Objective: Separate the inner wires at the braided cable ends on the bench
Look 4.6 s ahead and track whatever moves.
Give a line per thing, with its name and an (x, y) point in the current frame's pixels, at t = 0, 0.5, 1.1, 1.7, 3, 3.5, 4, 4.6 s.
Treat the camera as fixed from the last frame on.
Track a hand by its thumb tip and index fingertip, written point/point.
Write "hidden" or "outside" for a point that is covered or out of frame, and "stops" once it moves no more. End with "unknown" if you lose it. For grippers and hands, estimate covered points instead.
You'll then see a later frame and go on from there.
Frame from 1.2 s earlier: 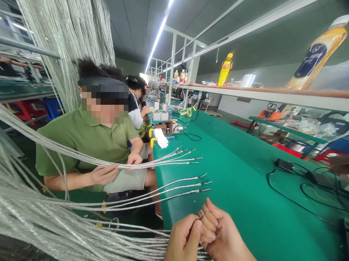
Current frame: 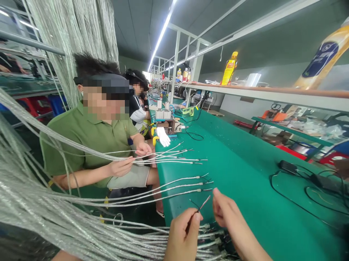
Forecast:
braided silver cable with stripped end: (197, 212) (197, 213) (196, 209) (197, 214) (196, 213) (187, 179) stops
left hand: (199, 214)/(203, 224) (200, 213)/(204, 221) (201, 212)/(204, 209) (203, 215)/(205, 210) (205, 218)/(206, 217) (195, 185)/(188, 172) (201, 215)/(202, 221) (197, 210)/(195, 220)
right hand: (215, 189)/(220, 213) (247, 178)/(250, 201) (209, 199)/(203, 207) (207, 203)/(206, 205) (222, 195)/(220, 206) (221, 194)/(219, 205) (228, 198)/(225, 207) (203, 209)/(204, 215)

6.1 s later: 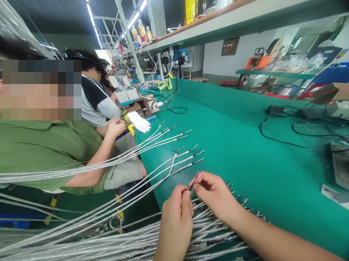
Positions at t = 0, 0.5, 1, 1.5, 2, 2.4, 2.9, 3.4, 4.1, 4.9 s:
braided silver cable with stripped end: (190, 189) (189, 187) (190, 188) (190, 190) (193, 191) (188, 189) (185, 188) (186, 189) (189, 195) (189, 198)
left hand: (189, 189)/(192, 198) (189, 189)/(193, 200) (188, 186)/(192, 204) (191, 194)/(194, 205) (192, 197)/(195, 206) (188, 194)/(193, 201) (185, 189)/(190, 203) (188, 191)/(191, 196) (192, 199)/(191, 205) (191, 200)/(192, 205)
right hand: (194, 185)/(193, 189) (193, 184)/(195, 191) (191, 184)/(193, 193) (194, 187)/(197, 191) (199, 178)/(201, 180) (197, 175)/(195, 177) (193, 180)/(196, 186) (197, 176)/(198, 182) (191, 189)/(193, 193) (190, 187)/(194, 194)

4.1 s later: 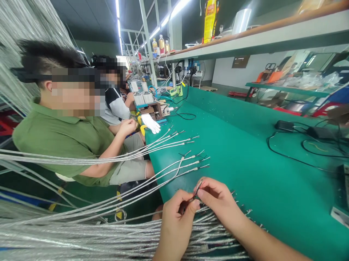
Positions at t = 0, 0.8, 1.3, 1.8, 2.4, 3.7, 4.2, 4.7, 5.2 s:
left hand: (197, 200)/(196, 207) (196, 202)/(196, 207) (197, 204)/(197, 211) (199, 201)/(204, 211) (198, 200)/(198, 214) (193, 199)/(194, 211) (194, 202)/(194, 216) stops
right hand: (198, 191)/(199, 195) (197, 188)/(200, 196) (195, 191)/(203, 209) (195, 190)/(204, 208) (198, 180)/(213, 198) (194, 180)/(200, 190) (198, 183)/(204, 193) (215, 165)/(219, 179) (194, 185)/(198, 188)

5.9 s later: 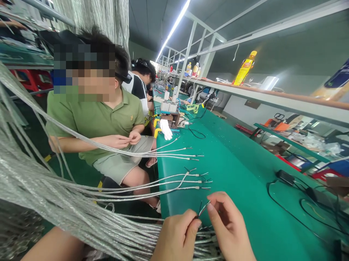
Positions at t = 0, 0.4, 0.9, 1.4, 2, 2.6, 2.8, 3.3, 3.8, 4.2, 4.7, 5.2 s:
right hand: (210, 205)/(208, 202) (211, 207)/(211, 214) (210, 200)/(208, 205) (210, 201)/(211, 204) (210, 203)/(207, 197) (209, 202)/(208, 204) (209, 203)/(208, 206) (207, 205)/(209, 207) (206, 205)/(208, 206) (208, 207)/(211, 203) (208, 204)/(208, 210) (215, 197)/(213, 204)

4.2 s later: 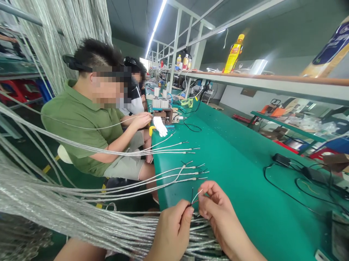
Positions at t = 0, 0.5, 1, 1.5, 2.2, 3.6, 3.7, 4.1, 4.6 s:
braided silver cable with stripped end: (191, 204) (191, 206) (192, 206) (190, 204) (193, 212) (189, 211) stops
left hand: (190, 207)/(188, 220) (191, 208)/(190, 220) (190, 208)/(189, 221) (191, 209)/(191, 221) (191, 214)/(192, 229) (187, 213)/(186, 226) stops
right hand: (199, 194)/(203, 190) (200, 191)/(201, 197) (206, 184)/(206, 191) (190, 199)/(195, 212) (201, 199)/(199, 227) (201, 199)/(200, 202) (201, 200)/(200, 202) (202, 194)/(202, 198) (203, 200)/(199, 199)

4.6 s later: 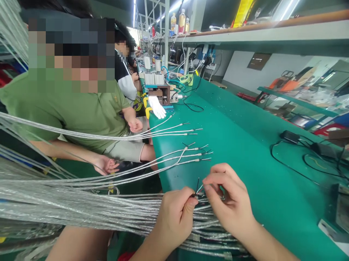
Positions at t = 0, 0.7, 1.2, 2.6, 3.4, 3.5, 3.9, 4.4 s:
braided silver cable with stripped end: (195, 195) (194, 194) (196, 196) (198, 198) (195, 197) (195, 197) (195, 197) (200, 205)
left hand: (193, 198)/(190, 211) (194, 197)/(192, 207) (195, 197)/(191, 209) (196, 200)/(193, 212) (193, 198)/(191, 209) (193, 199)/(191, 210) (194, 199)/(192, 211) (199, 206)/(192, 217)
right hand: (209, 186)/(204, 185) (208, 202)/(200, 203) (205, 194)/(199, 175) (218, 189)/(218, 187) (212, 178)/(210, 172) (211, 180)/(210, 173) (207, 182)/(207, 178) (207, 183)/(209, 182)

